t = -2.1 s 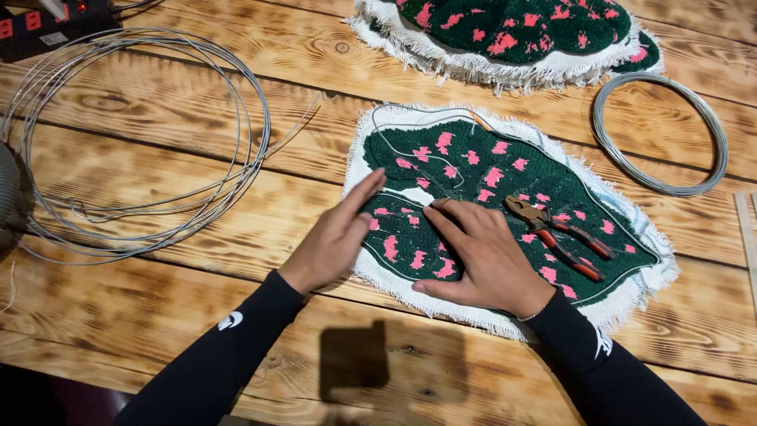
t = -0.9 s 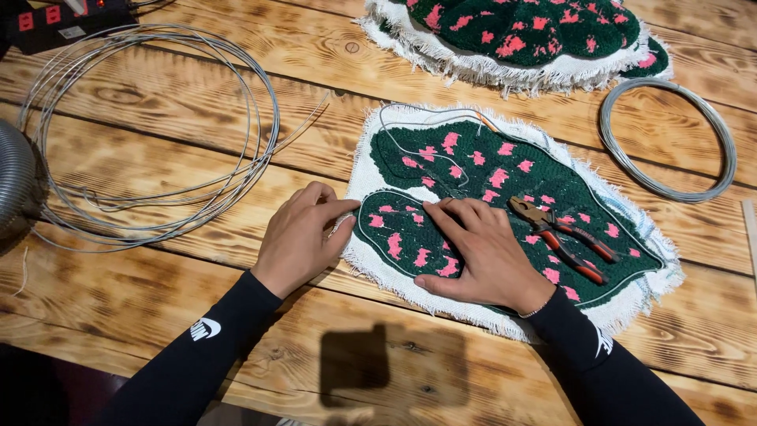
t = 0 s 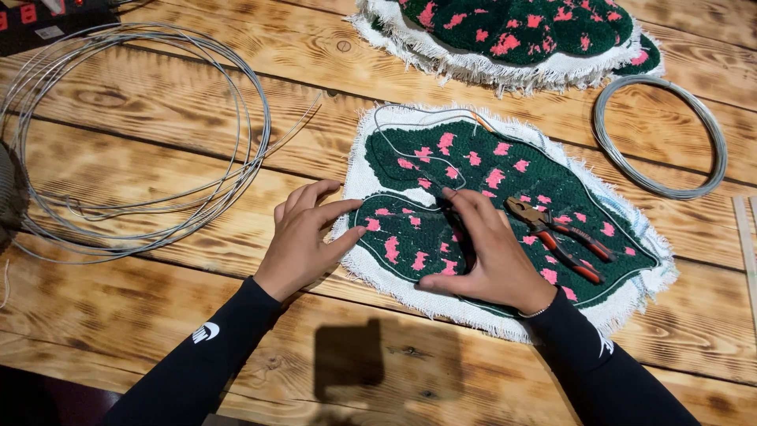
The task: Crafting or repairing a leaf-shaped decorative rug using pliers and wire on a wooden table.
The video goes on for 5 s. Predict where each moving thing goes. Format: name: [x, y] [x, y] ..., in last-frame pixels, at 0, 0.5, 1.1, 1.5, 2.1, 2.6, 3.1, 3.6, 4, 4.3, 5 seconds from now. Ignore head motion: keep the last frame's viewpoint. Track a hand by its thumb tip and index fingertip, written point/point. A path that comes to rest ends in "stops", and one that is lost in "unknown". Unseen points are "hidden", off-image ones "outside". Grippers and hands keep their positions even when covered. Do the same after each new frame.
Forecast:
left hand: [361, 236]/[359, 205] [362, 236]/[359, 205] [362, 235]/[354, 203] [362, 237]/[351, 209] [360, 236]/[351, 208] [358, 222]/[351, 214] [357, 220]/[350, 216] [350, 215]/[343, 209] [338, 220]/[336, 212] [366, 229]/[346, 227] [361, 220]/[350, 213]
right hand: [422, 288]/[445, 190] [420, 250]/[429, 197] [402, 210]/[402, 199] [407, 206]/[407, 198] [392, 221]/[399, 190] [407, 205]/[410, 199] [404, 205]/[407, 197] [371, 264]/[384, 193] [371, 265]/[383, 193] [372, 264]/[385, 192] [372, 261]/[387, 182]

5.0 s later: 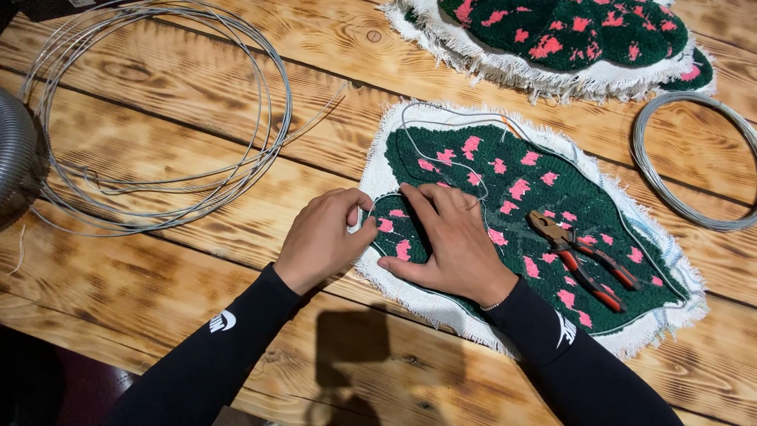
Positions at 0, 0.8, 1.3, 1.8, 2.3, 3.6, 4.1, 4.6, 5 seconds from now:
left hand: [375, 223]/[365, 215] [361, 245]/[368, 227] [365, 251]/[366, 228] [357, 245]/[368, 234] [358, 249]/[367, 233] [360, 234]/[375, 199] [362, 226]/[383, 211] stops
right hand: [383, 266]/[405, 186] [382, 271]/[401, 195] [380, 274]/[411, 200] [380, 276]/[410, 205] [384, 277]/[411, 208] [383, 275]/[412, 205] [389, 271]/[419, 194] [416, 314]/[447, 219] [422, 305]/[444, 222]

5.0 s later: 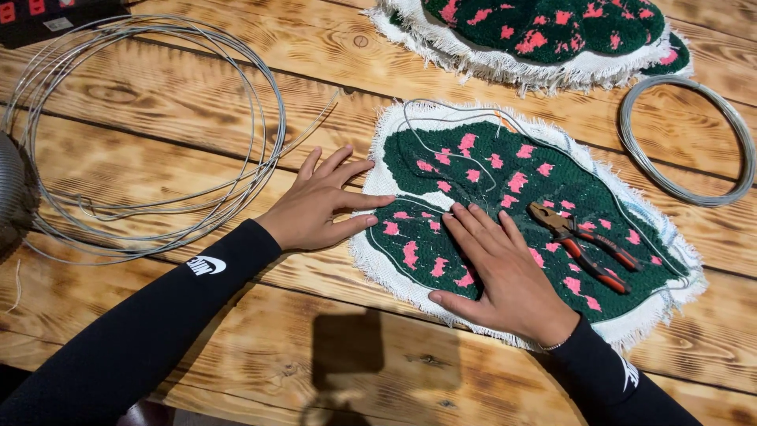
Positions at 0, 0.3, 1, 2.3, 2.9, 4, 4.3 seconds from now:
left hand: [372, 226]/[390, 206] [371, 219]/[389, 204] [370, 218]/[385, 196] [376, 239]/[392, 202] [373, 243]/[389, 191] [374, 244]/[388, 197] [373, 244]/[380, 207]
right hand: [434, 298]/[448, 215] [403, 297]/[405, 252] [403, 287]/[437, 215] [449, 224]/[445, 205] [436, 222]/[431, 208] [428, 215]/[438, 210] [410, 207]/[440, 212]

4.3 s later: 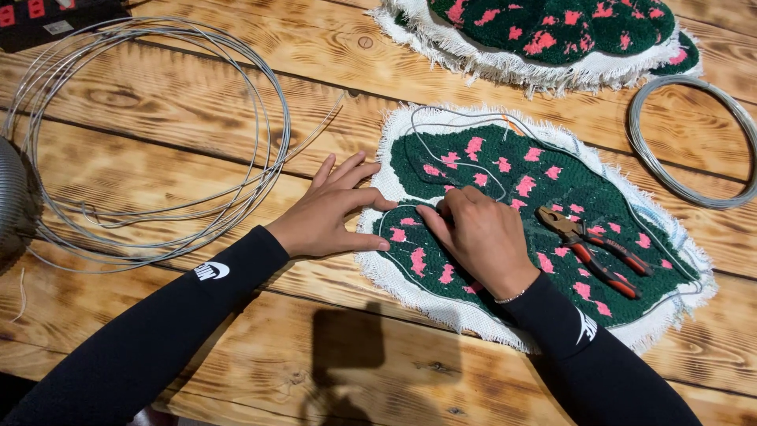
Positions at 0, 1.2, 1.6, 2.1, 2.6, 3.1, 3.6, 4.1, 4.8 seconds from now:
left hand: [383, 251]/[390, 213] [386, 251]/[385, 206] [386, 251]/[384, 218] [387, 251]/[389, 220] [388, 249]/[396, 198] [387, 253]/[400, 208] [384, 255]/[411, 210] [384, 259]/[412, 212] [412, 276]/[440, 218]
right hand: [421, 213]/[451, 218] [417, 209]/[441, 211] [414, 208]/[444, 216] [410, 204]/[447, 218] [428, 211]/[446, 214] [449, 222]/[432, 210] [467, 240]/[454, 222] [444, 264]/[456, 223] [425, 298]/[458, 222]

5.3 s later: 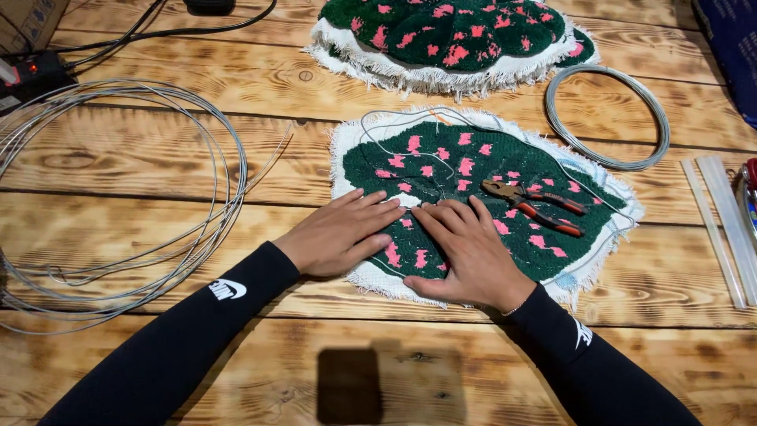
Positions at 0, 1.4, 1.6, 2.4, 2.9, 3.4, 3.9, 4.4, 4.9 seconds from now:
green and pink leaf-shaped rug: [475, 199] [475, 199] [475, 199] [488, 206] [468, 211] [472, 210] [473, 198] [474, 179] [478, 186]
bent leaf-shaped wire frame: [453, 174] [455, 172] [461, 173] [466, 168] [439, 179] [447, 175] [441, 159] [450, 160] [457, 166]
red and black handled pliers: [526, 201] [526, 201] [526, 201] [526, 201] [526, 201] [526, 201] [526, 201] [526, 201] [539, 153]
small coil of steel wire: [608, 117] [608, 117] [608, 117] [608, 117] [646, 106] [662, 81] stops
left hand: [385, 244]/[400, 208] [391, 229]/[416, 209] [373, 283]/[416, 217] [377, 142]/[373, 118] [402, 148]/[391, 148] [405, 137]/[395, 129] [401, 134]/[403, 135] [396, 140]/[394, 137] [361, 145]/[365, 103]
right hand: [409, 284]/[419, 209] [402, 300]/[406, 268] [445, 311]/[461, 245] [638, 174]/[647, 166] [666, 147]/[669, 136] [584, 158]/[606, 118] [595, 142]/[598, 157] [576, 111]/[599, 85] [546, 174]/[547, 132]

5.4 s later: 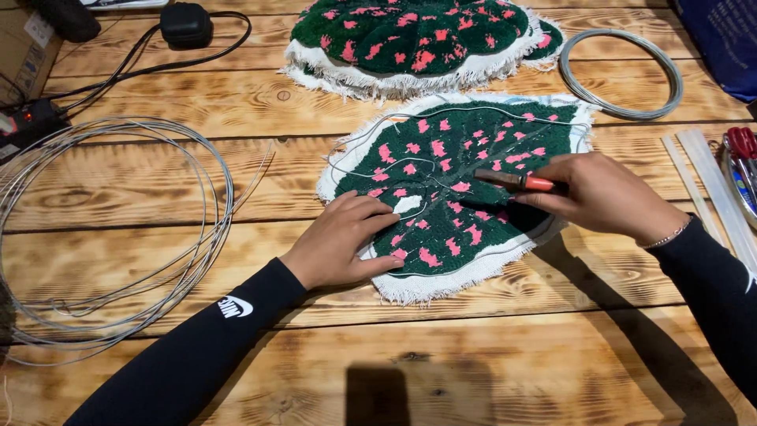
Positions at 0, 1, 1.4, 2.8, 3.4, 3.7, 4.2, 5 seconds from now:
bent leaf-shaped wire frame: [434, 168] [435, 172] [435, 171] [424, 180] stops
red and black handled pliers: [520, 181] [470, 212] [480, 204] [551, 176] [556, 171] [563, 171] [563, 175] [585, 159]
left hand: [398, 267]/[395, 220] [399, 288]/[372, 232] [402, 286]/[373, 235] [404, 287]/[369, 251] [409, 289]/[370, 253] [407, 291]/[370, 253] stops
right hand: [523, 201]/[531, 188] [480, 222]/[472, 191] [489, 214]/[483, 180] [561, 191]/[557, 161] [560, 185]/[565, 147] [565, 181]/[562, 154] [569, 185]/[565, 157] [575, 175]/[571, 165]

